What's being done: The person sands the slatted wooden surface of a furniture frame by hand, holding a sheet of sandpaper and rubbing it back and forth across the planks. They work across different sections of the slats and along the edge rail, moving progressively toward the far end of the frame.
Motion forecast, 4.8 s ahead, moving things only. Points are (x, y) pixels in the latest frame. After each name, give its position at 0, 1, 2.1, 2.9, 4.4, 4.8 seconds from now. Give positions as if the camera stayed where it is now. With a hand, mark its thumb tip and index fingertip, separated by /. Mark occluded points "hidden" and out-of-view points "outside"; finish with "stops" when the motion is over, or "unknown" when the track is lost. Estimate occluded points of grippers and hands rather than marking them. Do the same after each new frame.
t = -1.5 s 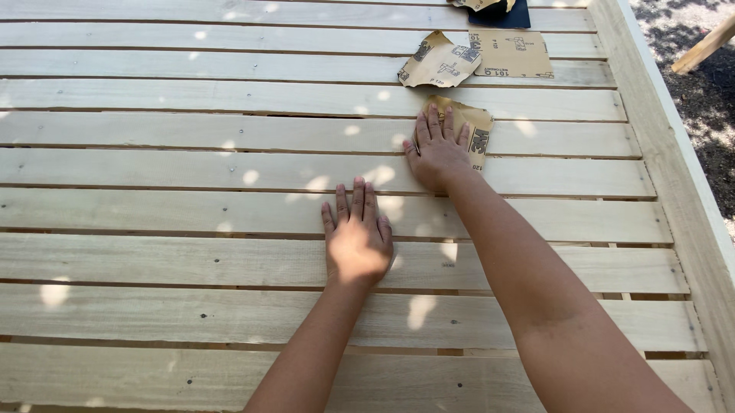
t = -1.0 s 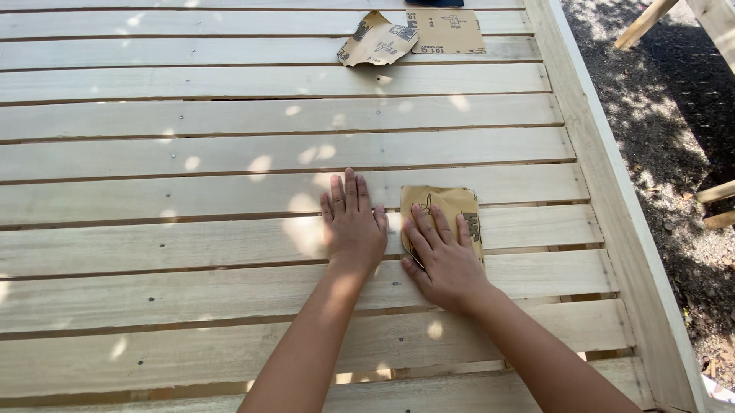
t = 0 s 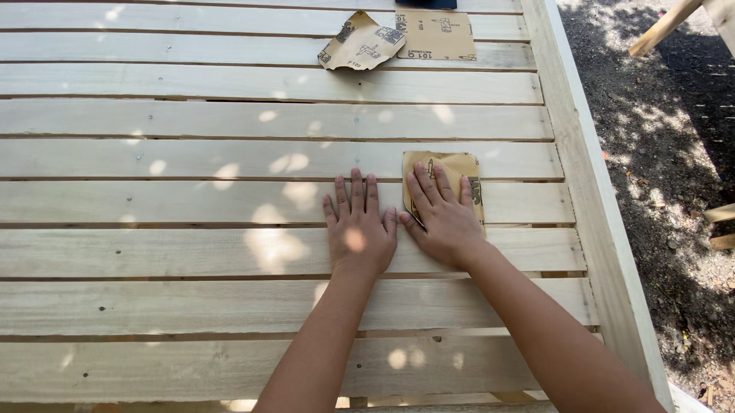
tan 3M sandpaper sheet: (442, 193) (450, 135) (468, 179) (459, 151) (475, 147) (484, 212)
left hand: (390, 210)/(368, 176) (387, 208)/(365, 173) (415, 208)/(395, 175) (413, 208)/(393, 174) (426, 217)/(407, 180) (425, 213)/(405, 177)
right hand: (402, 216)/(413, 174) (405, 148)/(416, 116) (423, 197)/(434, 161) (414, 163)/(426, 129) (430, 164)/(444, 129) (439, 233)/(448, 193)

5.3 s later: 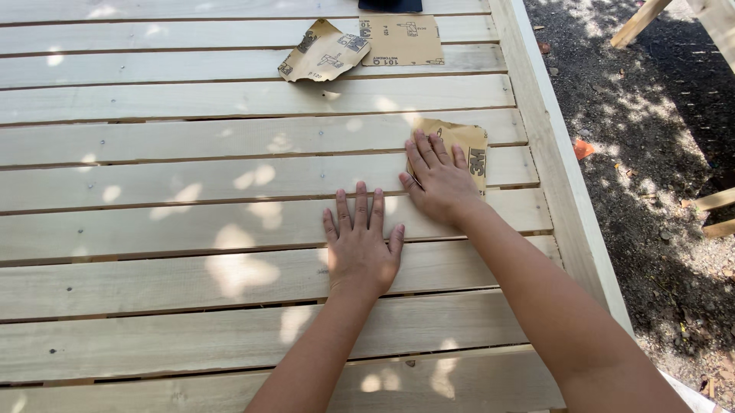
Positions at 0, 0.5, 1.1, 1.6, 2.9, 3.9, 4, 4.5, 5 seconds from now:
tan 3M sandpaper sheet: (449, 157) (478, 270) (467, 125) (476, 260) (382, 131) (408, 185) (433, 249) (449, 146) (502, 267)
left hand: (399, 227)/(377, 189) (394, 221)/(372, 185) (392, 223)/(370, 186) (382, 216)/(348, 185) (325, 223)/(306, 190) (324, 224)/(306, 191) (325, 223)/(307, 190) (389, 221)/(366, 187) (433, 220)/(405, 183)
right hand: (404, 176)/(411, 141) (434, 300)/(438, 250) (418, 135)/(435, 101) (431, 285)/(433, 239) (330, 142)/(347, 108) (366, 207)/(373, 167) (391, 276)/(393, 230) (400, 163)/(410, 127) (452, 291)/(455, 244)

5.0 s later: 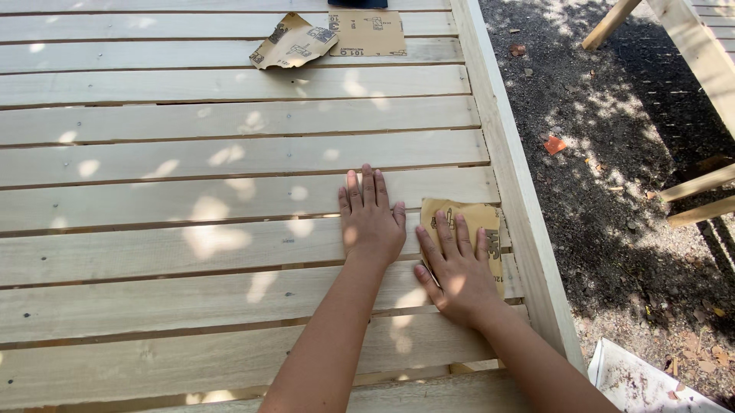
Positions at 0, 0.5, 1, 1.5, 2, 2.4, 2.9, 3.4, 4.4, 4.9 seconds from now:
tan 3M sandpaper sheet: (462, 244) (459, 161) (456, 155) (458, 148) (463, 184) (469, 211) (462, 177) (463, 173) (465, 200) (465, 190)
right hand: (417, 268)/(420, 225) (425, 175)/(432, 142) (425, 168)/(438, 136) (427, 159)/(444, 129) (431, 201)/(448, 166) (443, 235)/(449, 193) (434, 195)/(441, 160) (433, 189)/(440, 157) (433, 215)/(449, 180) (431, 209)/(455, 171)

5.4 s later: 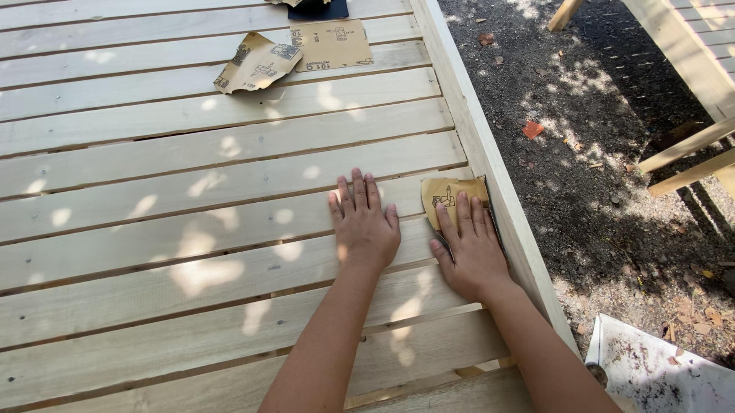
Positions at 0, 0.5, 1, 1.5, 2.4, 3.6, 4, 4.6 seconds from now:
tan 3M sandpaper sheet: (459, 219) (439, 152) (442, 177) (448, 194) (459, 220) (438, 186) (432, 189) (437, 211)
right hand: (433, 238)/(441, 198) (415, 166)/(427, 135) (415, 196)/(428, 157) (424, 207)/(430, 173) (427, 241)/(441, 203) (396, 202)/(407, 163) (392, 205)/(401, 167) (398, 234)/(405, 195)

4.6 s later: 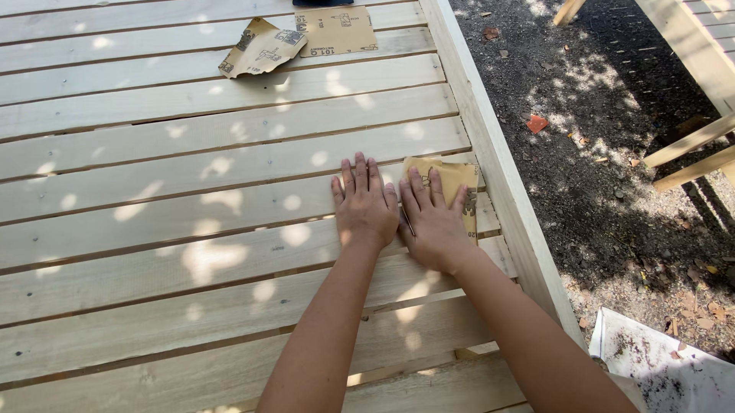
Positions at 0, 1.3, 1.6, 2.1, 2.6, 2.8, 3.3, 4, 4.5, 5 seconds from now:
tan 3M sandpaper sheet: (440, 200) (458, 220) (461, 250) (458, 213) (472, 198) (566, 153) (536, 222) (537, 242) (547, 280) (551, 290)
left hand: (388, 187)/(367, 161) (381, 237)/(367, 204) (381, 247)/(368, 213) (382, 248)/(368, 212) (381, 246)/(368, 211) (381, 240)/(367, 207) (399, 243)/(379, 206) (399, 237)/(380, 201) stops
right hand: (401, 222)/(407, 183) (417, 230)/(431, 193) (424, 271)/(430, 231) (421, 261)/(450, 209) (458, 214)/(464, 182) (541, 193)/(565, 143) (487, 245)/(497, 205) (494, 266)/(498, 226) (501, 304)/(507, 259) (510, 324)/(515, 277)

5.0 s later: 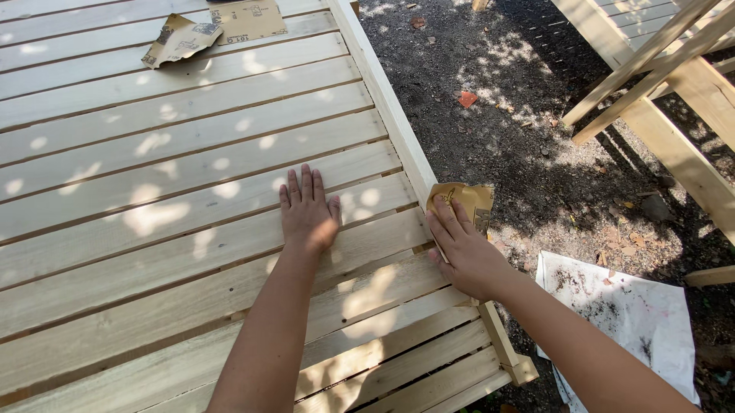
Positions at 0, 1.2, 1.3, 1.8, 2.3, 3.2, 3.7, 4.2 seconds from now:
tan 3M sandpaper sheet: (461, 217) (428, 171) (425, 168) (364, 182) (316, 242) (386, 223) (394, 227) (394, 229)
left hand: (335, 197)/(314, 169) (353, 177)/(330, 146) (360, 176)/(336, 147) (338, 173)/(364, 163) (344, 269)/(353, 234) (418, 245)/(420, 212) (423, 251)/(433, 222) (430, 251)/(429, 218)
right hand: (433, 252)/(433, 213) (402, 203)/(395, 176) (411, 186)/(395, 167) (417, 173)/(387, 166) (451, 232)/(467, 199) (446, 233)/(464, 205) stops

